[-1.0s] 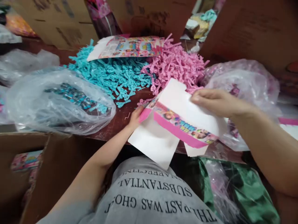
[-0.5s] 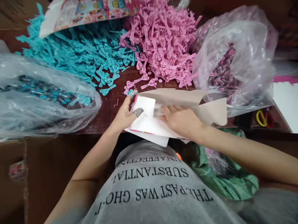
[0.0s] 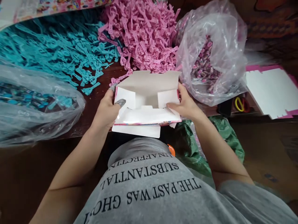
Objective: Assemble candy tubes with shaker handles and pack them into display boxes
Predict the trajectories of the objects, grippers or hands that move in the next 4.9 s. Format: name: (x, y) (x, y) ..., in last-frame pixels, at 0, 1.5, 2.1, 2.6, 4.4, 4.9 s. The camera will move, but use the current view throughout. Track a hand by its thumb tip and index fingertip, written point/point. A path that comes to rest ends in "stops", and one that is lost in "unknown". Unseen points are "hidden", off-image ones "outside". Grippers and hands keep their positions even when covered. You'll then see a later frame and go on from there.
printed cardboard display box: (147, 105) (151, 110) (158, 112) (167, 118) (150, 70) (152, 100)
left hand: (128, 100)/(122, 87) (155, 128)/(144, 109) (170, 136)/(159, 116) (184, 155)/(171, 136) (175, 110)/(176, 109) (136, 117)/(138, 115)
right hand: (168, 104)/(175, 79) (161, 108)/(165, 106) (163, 106)/(173, 107) (191, 101)/(189, 106) unknown

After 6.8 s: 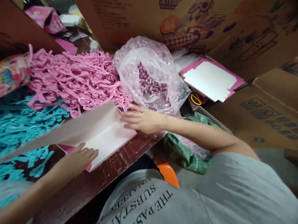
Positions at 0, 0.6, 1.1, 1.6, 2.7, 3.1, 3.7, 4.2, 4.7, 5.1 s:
printed cardboard display box: (95, 134) (94, 135) (89, 141) stops
pink cardboard insert: (210, 80) (209, 86) (208, 97) (118, 214) (53, 195) hidden (95, 183) (105, 164) (89, 177) (86, 175)
left hand: (83, 157)/(96, 155) (124, 156)/(132, 152) (179, 148)/(157, 117) (123, 204)/(115, 195) outside/(18, 220) outside (62, 202)/(82, 183) (100, 194)/(104, 186) (62, 178)/(65, 164) (57, 167)/(57, 156)

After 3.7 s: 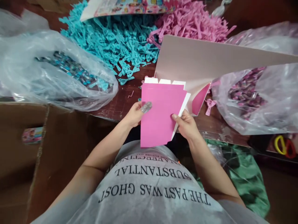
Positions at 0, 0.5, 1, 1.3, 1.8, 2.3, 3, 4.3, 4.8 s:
pink cardboard insert: (161, 113) (168, 108) (165, 100) (166, 96) (166, 98) (170, 103) (170, 103) (177, 113) (178, 96)
left hand: (155, 103)/(153, 106) (154, 123)/(151, 122) (154, 91)/(153, 86) (155, 83)/(152, 77) (157, 88)/(155, 80) (167, 89)/(164, 97) (166, 96)/(163, 100) (172, 101)/(166, 103) (131, 103)/(123, 99)
right hand: (172, 115)/(171, 111) (178, 109)/(178, 106) (180, 96)/(178, 89) (179, 88)/(178, 82) (173, 86)/(174, 86) (170, 95)/(171, 97) (165, 90)/(169, 94) (170, 99)/(166, 103) (210, 108)/(206, 105)

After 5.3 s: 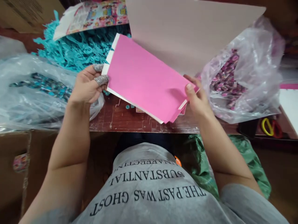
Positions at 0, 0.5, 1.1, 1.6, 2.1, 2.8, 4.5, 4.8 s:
pink cardboard insert: (147, 81) (144, 113) (148, 119) (153, 120) (154, 119) (153, 119) (168, 91) (173, 100)
left hand: (111, 76)/(104, 70) (140, 85)/(138, 81) (139, 101)/(142, 98) (157, 109)/(157, 114) (153, 107)/(155, 110) (155, 113)/(151, 112) unknown

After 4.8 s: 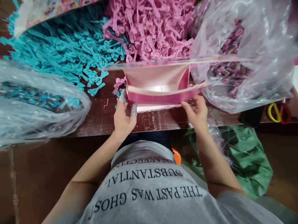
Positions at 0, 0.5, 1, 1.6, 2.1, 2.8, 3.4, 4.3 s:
printed cardboard display box: (157, 81) (157, 81) (157, 81) (157, 81) (183, 75) (169, 73) (144, 74) (164, 79)
pink cardboard insert: (163, 96) (168, 102) (182, 111) (180, 98) (179, 94) (179, 88) (150, 97) (164, 91)
left hand: (137, 107)/(127, 93) (144, 116)/(132, 103) (151, 119)/(138, 106) (157, 101)/(151, 86) (139, 86)/(145, 68) (150, 72)/(150, 69) (119, 89)/(122, 77) (149, 86)/(142, 81)
right hand: (182, 103)/(187, 98) (187, 104)/(189, 101) (197, 106)/(198, 102) (197, 104)/(197, 99) (199, 87)/(206, 75) (146, 94)/(154, 68) (166, 85)/(167, 68) (199, 78)/(190, 73)

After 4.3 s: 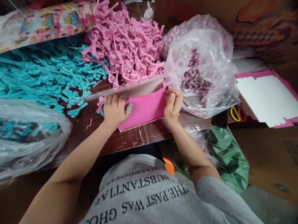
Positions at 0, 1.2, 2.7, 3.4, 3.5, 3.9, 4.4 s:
printed cardboard display box: (142, 101) (137, 94) hidden (111, 98) stops
pink cardboard insert: (145, 109) (140, 116) hidden (90, 136) stops
blue shaker handle: hidden hidden (76, 138) (76, 138) (76, 138) (72, 130) (58, 148)
blue-capped candy tube: hidden hidden hidden hidden hidden (25, 114) (92, 136)
left hand: (132, 104)/(125, 99) (139, 115)/(135, 106) (54, 153)/(52, 152) (56, 148)/(37, 151) (73, 142)/(61, 142) (78, 134)/(74, 134) (67, 150)/(67, 145)
right hand: (173, 95)/(166, 90) (145, 105)/(149, 100) outside (28, 142)/(24, 139) (13, 142)/(9, 139) (17, 121)/(28, 117) (88, 142)/(86, 132)

